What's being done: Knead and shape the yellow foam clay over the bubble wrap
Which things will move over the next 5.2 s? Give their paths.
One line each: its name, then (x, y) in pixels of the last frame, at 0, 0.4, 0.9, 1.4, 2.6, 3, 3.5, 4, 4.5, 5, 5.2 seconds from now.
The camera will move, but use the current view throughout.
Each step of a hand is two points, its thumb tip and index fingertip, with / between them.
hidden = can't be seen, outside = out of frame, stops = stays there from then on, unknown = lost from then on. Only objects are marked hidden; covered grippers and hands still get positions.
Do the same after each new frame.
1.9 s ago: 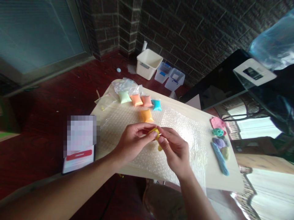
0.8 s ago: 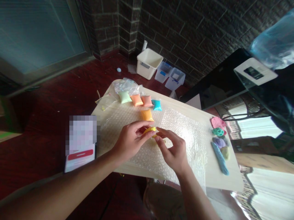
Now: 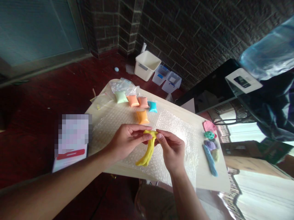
yellow foam clay: (150, 149) (147, 146) (150, 144) (156, 134) (145, 138) (146, 145) (148, 150) (147, 149) (144, 149) (143, 149) (144, 145)
left hand: (154, 136)/(154, 129) (151, 132)/(153, 128) (153, 136)/(153, 130) (153, 135)/(152, 130) (152, 135)/(151, 135) (156, 139)/(154, 147) (155, 142)/(157, 151) (156, 143)/(156, 152) (155, 138)/(154, 145) (154, 135)/(154, 140) (153, 133)/(153, 135)
right hand: (157, 136)/(157, 132) (156, 136)/(155, 132) (154, 137)/(154, 131) (170, 129)/(168, 131) (157, 135)/(156, 128) (162, 133)/(155, 129) (161, 134)/(156, 130) (162, 133)/(157, 128) (156, 137)/(156, 132) (155, 137)/(154, 132) (154, 137)/(156, 126)

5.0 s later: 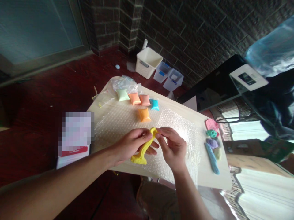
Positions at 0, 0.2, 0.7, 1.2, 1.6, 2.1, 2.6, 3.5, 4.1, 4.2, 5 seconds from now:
yellow foam clay: (146, 147) (146, 143) (154, 147) (151, 149) (149, 146) (148, 146) (147, 145) (147, 141) (147, 142) (147, 142) (150, 140)
left hand: (157, 133)/(156, 138) (155, 131)/(155, 133) (155, 134)/(156, 128) (155, 134)/(156, 133) (153, 134)/(156, 132) (154, 135)/(155, 131) (154, 135)/(155, 129) (152, 131)/(153, 126) (152, 132)/(155, 126) (153, 134)/(153, 124) (155, 137)/(150, 148)
right hand: (157, 135)/(157, 130) (156, 135)/(158, 124) (158, 134)/(156, 128) (159, 134)/(157, 129) (157, 135)/(155, 133) (155, 137)/(155, 132) (155, 135)/(154, 131) (158, 132)/(156, 133) (157, 133)/(156, 129) (157, 132)/(155, 129) (156, 137)/(153, 133)

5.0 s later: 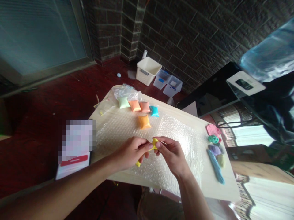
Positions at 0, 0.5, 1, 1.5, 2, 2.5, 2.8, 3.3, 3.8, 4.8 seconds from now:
yellow foam clay: (151, 148) (153, 145) (154, 141) (149, 143) (152, 141) (151, 142) (149, 141) (152, 144) (154, 143) (155, 146)
left hand: (155, 144)/(150, 156) (156, 144)/(154, 151) (152, 138)/(151, 140) (150, 135)/(149, 140) (152, 138)/(151, 142) (153, 142)/(150, 147) (153, 143)/(149, 149) (154, 144)/(153, 147) (153, 143)/(154, 140) (154, 144)/(154, 139)
right hand: (156, 144)/(154, 140) (166, 137)/(163, 136) (169, 136)/(164, 135) (151, 146)/(147, 140) (153, 146)/(151, 140) (153, 146)/(149, 141) (153, 146)/(148, 145) (154, 144)/(152, 141) (154, 145)/(152, 142) (152, 148)/(152, 142)

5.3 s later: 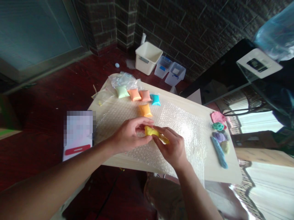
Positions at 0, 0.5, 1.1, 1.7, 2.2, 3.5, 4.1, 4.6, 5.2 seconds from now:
left hand: (153, 138)/(156, 124) (154, 130)/(150, 116) (162, 139)/(155, 147) (158, 135)/(158, 137) (157, 133)/(155, 135) (157, 138)/(154, 144) (157, 136)/(154, 142) (154, 137)/(152, 142) (152, 135)/(152, 138)
right hand: (155, 135)/(152, 128) (155, 133)/(153, 128) (161, 127)/(158, 127) (162, 127)/(160, 126) (159, 131)/(159, 125) (158, 133)/(157, 124) (158, 133)/(156, 127) (156, 136)/(157, 126) (156, 136)/(159, 119)

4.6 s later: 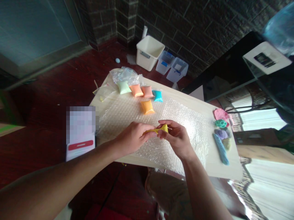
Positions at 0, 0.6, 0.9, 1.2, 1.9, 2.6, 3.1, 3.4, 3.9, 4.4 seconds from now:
yellow foam clay: (158, 130) (158, 127) (159, 126) (159, 127) (161, 126) (162, 127) (163, 125) (168, 123) (173, 126) (175, 127)
left hand: (156, 133)/(155, 138) (155, 131)/(154, 134) (156, 131)/(153, 137) (157, 133)/(156, 133) (158, 132)/(157, 134) (159, 135)/(154, 139) (160, 132)/(158, 135) (162, 128)/(161, 123) (161, 128)/(161, 126) (162, 131)/(159, 129)
right hand: (159, 132)/(160, 123) (159, 132)/(162, 116) (156, 133)/(161, 116) (160, 126)/(163, 116) (165, 121)/(162, 116) (168, 120)/(163, 120) (161, 124)/(158, 123) (169, 121)/(166, 120) (163, 129)/(162, 123) (161, 132)/(162, 128)

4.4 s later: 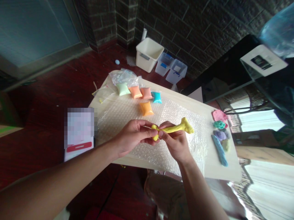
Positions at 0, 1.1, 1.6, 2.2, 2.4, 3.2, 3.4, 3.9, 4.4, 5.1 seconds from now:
yellow foam clay: (173, 129) (171, 127) (171, 129) (172, 128) (171, 128) (149, 126) (150, 133) (152, 140) (152, 136) (153, 136)
left hand: (160, 132)/(158, 130) (160, 131)/(159, 127) (160, 132)/(159, 128) (160, 129)/(160, 128) (162, 131)/(160, 126) (144, 108)/(148, 107) (151, 114)/(147, 117) (157, 124)/(157, 124) (156, 127)/(155, 123) (159, 131)/(161, 127)
right hand: (159, 133)/(160, 130) (160, 127)/(160, 124) (159, 130)/(160, 127) (160, 128)/(160, 126) (162, 127)/(161, 124) (173, 173)/(152, 183) (176, 125)/(172, 125) (159, 133)/(159, 125) (159, 131)/(160, 126) (159, 133)/(160, 128)

